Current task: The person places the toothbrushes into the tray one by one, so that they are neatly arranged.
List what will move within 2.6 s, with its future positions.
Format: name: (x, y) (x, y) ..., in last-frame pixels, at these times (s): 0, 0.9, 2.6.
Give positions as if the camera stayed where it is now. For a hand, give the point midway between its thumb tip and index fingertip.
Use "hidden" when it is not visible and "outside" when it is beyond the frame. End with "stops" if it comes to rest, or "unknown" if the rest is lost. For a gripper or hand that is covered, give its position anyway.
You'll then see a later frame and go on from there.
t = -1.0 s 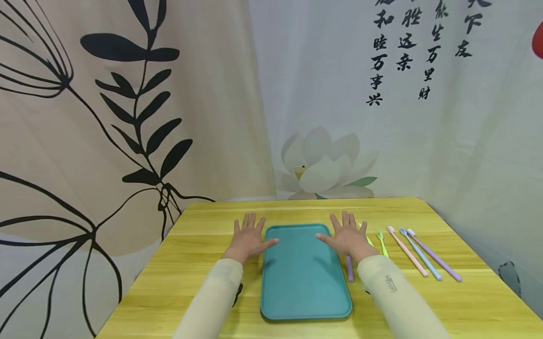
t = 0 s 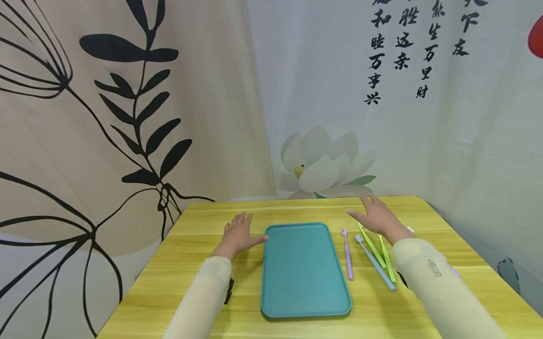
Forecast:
left hand: (254, 225) (255, 234) (261, 254)
right hand: (349, 203) (401, 201) unknown

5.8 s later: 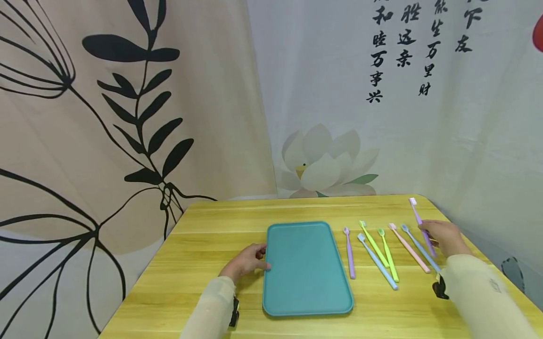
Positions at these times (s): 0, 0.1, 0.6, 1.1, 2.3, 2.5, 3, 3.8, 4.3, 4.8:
purple toothbrush: (423, 228) (416, 224) (382, 217) (347, 222) (296, 248) (291, 251) (285, 257) (276, 259) stops
right hand: (411, 226) (406, 224) (375, 216) (340, 219) (289, 244) (284, 247) (278, 256) (271, 256) (275, 253) (285, 242)

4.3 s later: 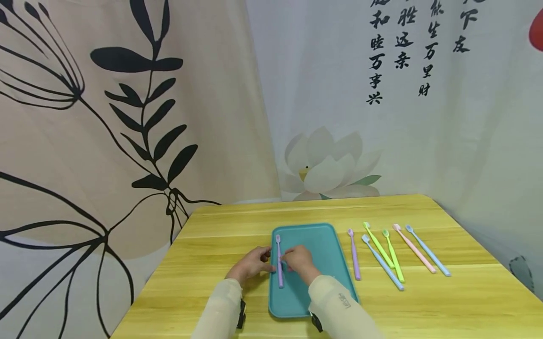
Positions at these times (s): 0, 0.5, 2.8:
right hand: (279, 255) (288, 244) unknown

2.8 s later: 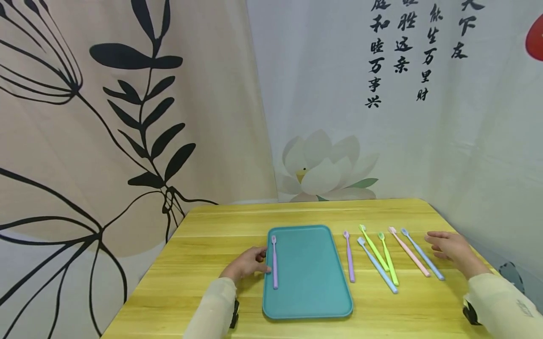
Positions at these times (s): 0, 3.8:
light blue toothbrush: (423, 254) (413, 235)

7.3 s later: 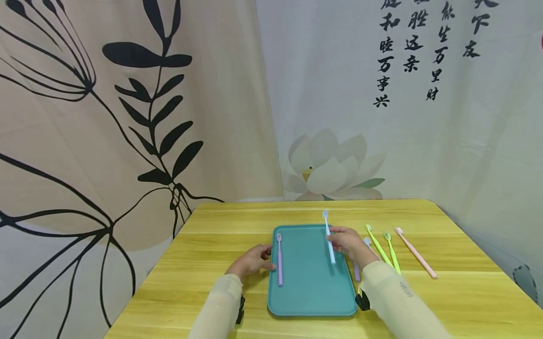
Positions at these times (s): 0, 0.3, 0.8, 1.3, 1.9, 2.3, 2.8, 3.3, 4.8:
light blue toothbrush: (329, 237) (321, 243) (311, 247) (302, 250) (293, 254) (289, 255) stops
right hand: (321, 235) (314, 239) (304, 244) (295, 247) (287, 251) (284, 252) (283, 256) (283, 257) (300, 234)

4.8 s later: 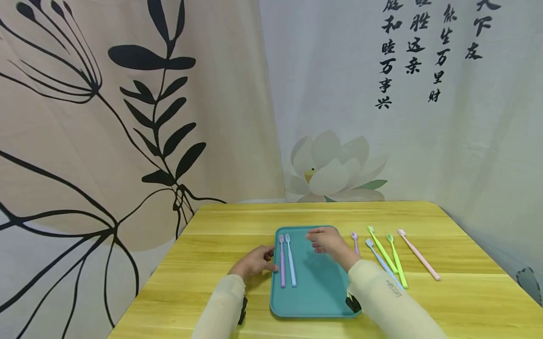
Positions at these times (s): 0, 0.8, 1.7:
right hand: (302, 234) (342, 217) (388, 217)

